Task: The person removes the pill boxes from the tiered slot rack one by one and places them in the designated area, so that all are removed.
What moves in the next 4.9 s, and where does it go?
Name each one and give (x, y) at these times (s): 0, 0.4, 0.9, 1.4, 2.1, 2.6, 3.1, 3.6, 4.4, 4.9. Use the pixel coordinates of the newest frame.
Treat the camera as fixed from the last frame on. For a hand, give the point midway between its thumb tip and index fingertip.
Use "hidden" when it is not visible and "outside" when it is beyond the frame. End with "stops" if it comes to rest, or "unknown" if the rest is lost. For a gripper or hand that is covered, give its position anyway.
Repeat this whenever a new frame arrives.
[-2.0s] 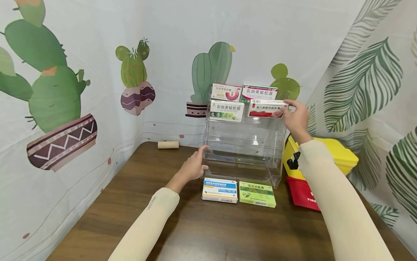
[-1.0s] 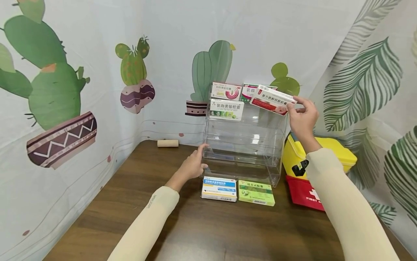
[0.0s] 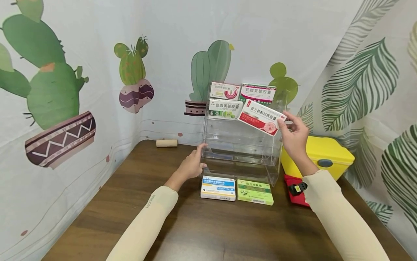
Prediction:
red and white pill box: (262, 117) (258, 125) (252, 139) (244, 153) (237, 171) (232, 185) (225, 197) (221, 204) (218, 207) (216, 208)
right hand: (282, 116) (280, 123) (274, 138) (266, 151) (259, 168) (253, 179) (244, 190) (239, 197) (238, 202) (234, 202)

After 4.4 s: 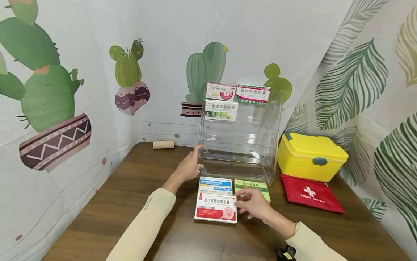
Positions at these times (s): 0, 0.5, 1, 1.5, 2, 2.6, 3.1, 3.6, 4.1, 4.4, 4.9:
right hand: (235, 201) (231, 202) (234, 200) (239, 189) (239, 172) (239, 149) (238, 134) (237, 122) (234, 108) stops

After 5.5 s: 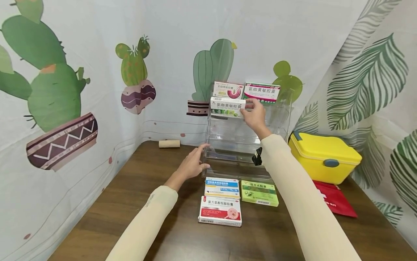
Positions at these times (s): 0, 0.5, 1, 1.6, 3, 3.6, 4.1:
white pill box with green band: (228, 107) (229, 99) (236, 98) (241, 116) (258, 176) (264, 197) (267, 211)
right hand: (244, 104) (246, 98) (256, 96) (263, 115) (281, 172) (284, 192) (285, 203)

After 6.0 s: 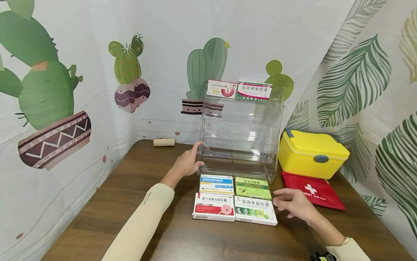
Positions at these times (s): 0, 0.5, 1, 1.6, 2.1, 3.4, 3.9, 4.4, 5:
right hand: (275, 200) (274, 182) (279, 154) (278, 130) (272, 110) (270, 84) (266, 86) (267, 88) (271, 81)

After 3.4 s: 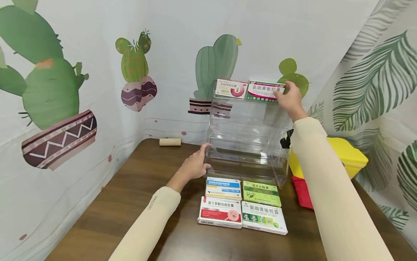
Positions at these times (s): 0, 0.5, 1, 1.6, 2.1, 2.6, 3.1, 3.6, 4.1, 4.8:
white pill box with magenta and green stripes: (265, 91) (264, 91) (264, 91) (266, 86) (274, 78) (280, 82) (285, 104) (286, 129) (287, 156) (297, 184)
right hand: (283, 84) (279, 86) (280, 87) (285, 80) (292, 73) (303, 79) (312, 102) (312, 128) (312, 152) (318, 179)

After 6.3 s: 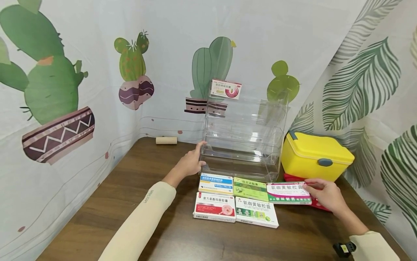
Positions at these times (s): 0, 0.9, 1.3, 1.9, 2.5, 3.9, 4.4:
white pill box with magenta and green stripes: (289, 193) (284, 193) (283, 194) (284, 193) (284, 193) (269, 192) (266, 192)
blue and white pill box: (216, 183) (212, 184) (212, 183) (212, 184) (212, 186) (199, 184) (196, 183)
lime green pill box: (251, 189) (247, 189) (247, 189) (246, 189) (247, 191) (233, 188) (231, 187)
right hand: (305, 185) (300, 191) (299, 192) (300, 191) (300, 192) (285, 192) (281, 194)

